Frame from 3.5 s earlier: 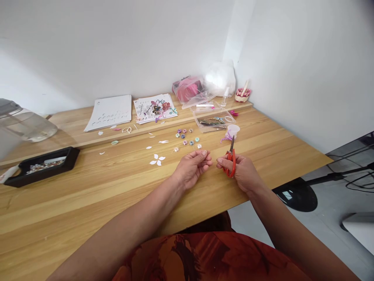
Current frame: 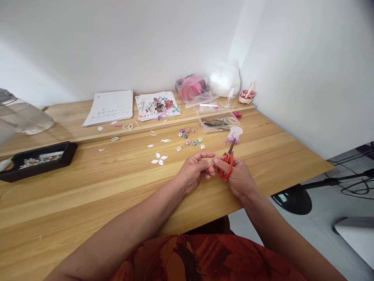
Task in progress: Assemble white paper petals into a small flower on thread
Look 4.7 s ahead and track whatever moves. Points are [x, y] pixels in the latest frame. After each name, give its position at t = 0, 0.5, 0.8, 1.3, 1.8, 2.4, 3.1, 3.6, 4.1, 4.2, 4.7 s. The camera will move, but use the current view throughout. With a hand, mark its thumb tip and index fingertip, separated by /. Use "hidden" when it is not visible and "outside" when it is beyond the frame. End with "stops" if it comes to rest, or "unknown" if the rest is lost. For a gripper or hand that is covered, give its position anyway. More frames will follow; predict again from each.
red-handled scissors: [228, 160] [229, 160] [229, 160] [238, 155] [236, 178] [231, 173] [229, 173] [228, 175] [224, 170] [223, 169] [223, 173]
thin gold wire thread: [213, 162] [213, 163] [213, 163] [209, 161] [209, 161] [210, 162] [210, 161] [209, 162] [162, 157] [134, 158] [97, 161]
left hand: [215, 161]/[214, 157] [215, 161]/[215, 157] [213, 163]/[214, 156] [210, 161]/[212, 154] [209, 160]/[212, 155] [210, 162]/[213, 157] [210, 162]/[214, 157] [210, 163]/[214, 157] [162, 157]/[164, 153] [134, 158]/[136, 153] [98, 162]/[97, 156]
right hand: [213, 160]/[215, 161] [214, 159]/[215, 160] [214, 159]/[217, 161] [224, 154]/[226, 157] [222, 175]/[230, 187] [217, 169]/[226, 184] [217, 171]/[228, 184] [217, 171]/[228, 183] [225, 171]/[233, 178] [225, 171]/[232, 176] [242, 147]/[240, 146]

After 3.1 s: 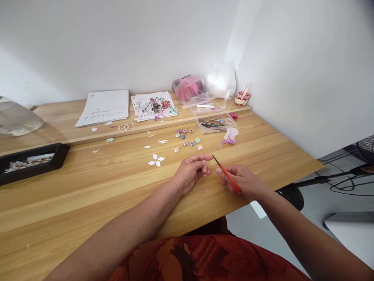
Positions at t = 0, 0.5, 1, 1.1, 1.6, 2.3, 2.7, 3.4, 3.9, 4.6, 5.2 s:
red-handled scissors: [227, 174] [227, 176] [223, 171] [222, 170] [217, 175] stops
white spool with purple ribbon: [231, 134] [231, 134] [231, 134] [231, 134] [231, 134] [231, 134] [232, 135] [230, 135] [213, 138] [163, 164] [150, 167]
thin gold wire thread: [207, 162] [207, 163] [159, 159] [131, 160] [91, 163] [97, 161] [96, 161] [99, 162] [102, 162] hidden hidden
left hand: [208, 163]/[212, 158] [208, 164]/[211, 158] [160, 159]/[162, 154] [131, 160]/[132, 155] [92, 164]/[91, 158] [96, 165]/[97, 158] [95, 163]/[98, 159] [98, 163]/[100, 158] [100, 161]/[103, 158] [138, 181]/[128, 149] [156, 175]/[150, 154]
right hand: [215, 171]/[226, 185] [215, 172]/[226, 184] [223, 171]/[231, 178] [223, 171]/[229, 177] [239, 147]/[237, 147] [229, 141]/[234, 128] [229, 133]/[237, 130] [225, 133]/[233, 131] [210, 139]/[215, 133] [161, 170]/[165, 156] [157, 173]/[157, 159]

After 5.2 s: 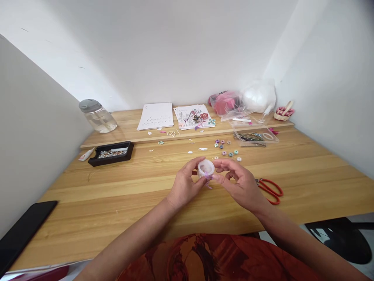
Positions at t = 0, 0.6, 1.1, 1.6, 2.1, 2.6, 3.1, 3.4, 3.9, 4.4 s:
white spool with purple ribbon: [206, 169] [201, 169] [198, 167] [197, 166] [198, 168] [200, 170] [201, 173] [202, 176] [201, 174] [201, 173]
left hand: [209, 177]/[205, 159] [206, 175]/[201, 161] [206, 174]/[198, 160] [205, 174]/[197, 160] [205, 175]/[199, 161] [205, 178]/[201, 161] [206, 180]/[205, 163] [208, 184]/[207, 169] [208, 182]/[204, 169] [207, 182]/[204, 168]
right hand: [214, 175]/[213, 164] [212, 172]/[210, 172] [226, 165]/[226, 168] [231, 160]/[230, 162] [219, 170]/[219, 167] [211, 173]/[207, 166] [210, 172]/[206, 168] [209, 173]/[207, 168] [211, 178]/[209, 179] [219, 167]/[219, 170]

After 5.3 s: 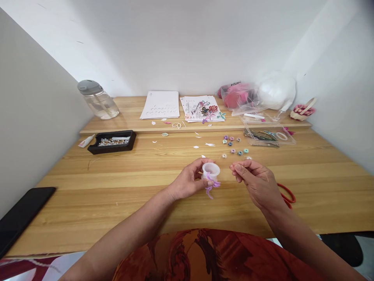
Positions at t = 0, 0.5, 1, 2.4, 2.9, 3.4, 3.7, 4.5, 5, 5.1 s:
white spool with purple ribbon: [211, 172] [212, 171] [212, 174] [230, 117] [236, 122] stops
left hand: [216, 184]/[214, 164] [215, 183]/[214, 164] [216, 183]/[218, 167] [207, 170]/[209, 162] [206, 169]/[208, 162] [205, 168]/[208, 162] [204, 166]/[207, 162] [203, 163]/[206, 164] stops
right hand: [235, 165]/[234, 167] [226, 178]/[224, 168] [223, 178]/[219, 176] [239, 114]/[236, 113] [239, 120]/[238, 121] [240, 122]/[239, 116] [241, 124]/[238, 114] [217, 130]/[215, 130] stops

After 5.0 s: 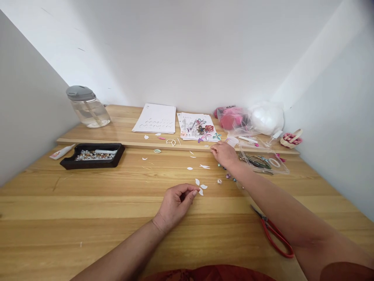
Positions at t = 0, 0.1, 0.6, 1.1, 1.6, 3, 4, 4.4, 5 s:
left hand: [197, 191]/[200, 191] [197, 191]/[200, 191] [196, 191]/[199, 190] [196, 191]/[199, 191] [196, 191]/[200, 190] [197, 190]/[200, 191] [196, 188]/[200, 189] [186, 178]/[185, 176] [188, 179]/[186, 182]
right hand: [213, 149]/[211, 151] [213, 149]/[211, 150] [211, 148]/[210, 149] [208, 149]/[204, 146] [203, 149]/[197, 147] [205, 149]/[204, 150] [201, 148]/[201, 149] [186, 174]/[186, 176] [198, 152]/[194, 148]

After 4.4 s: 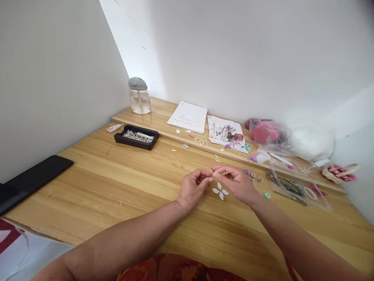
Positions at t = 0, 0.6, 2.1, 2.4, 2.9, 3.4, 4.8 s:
left hand: [215, 178]/[212, 176] [216, 179]/[212, 182] [218, 181]/[214, 181] [197, 163]/[195, 161] [107, 151]/[112, 151] [117, 141]/[119, 143] [196, 170]/[196, 170]
right hand: [215, 174]/[213, 177] [226, 157]/[222, 153] [210, 221]/[206, 212] [206, 218]/[202, 212] [205, 221]/[199, 215] [206, 217]/[200, 212] [230, 196]/[228, 194]

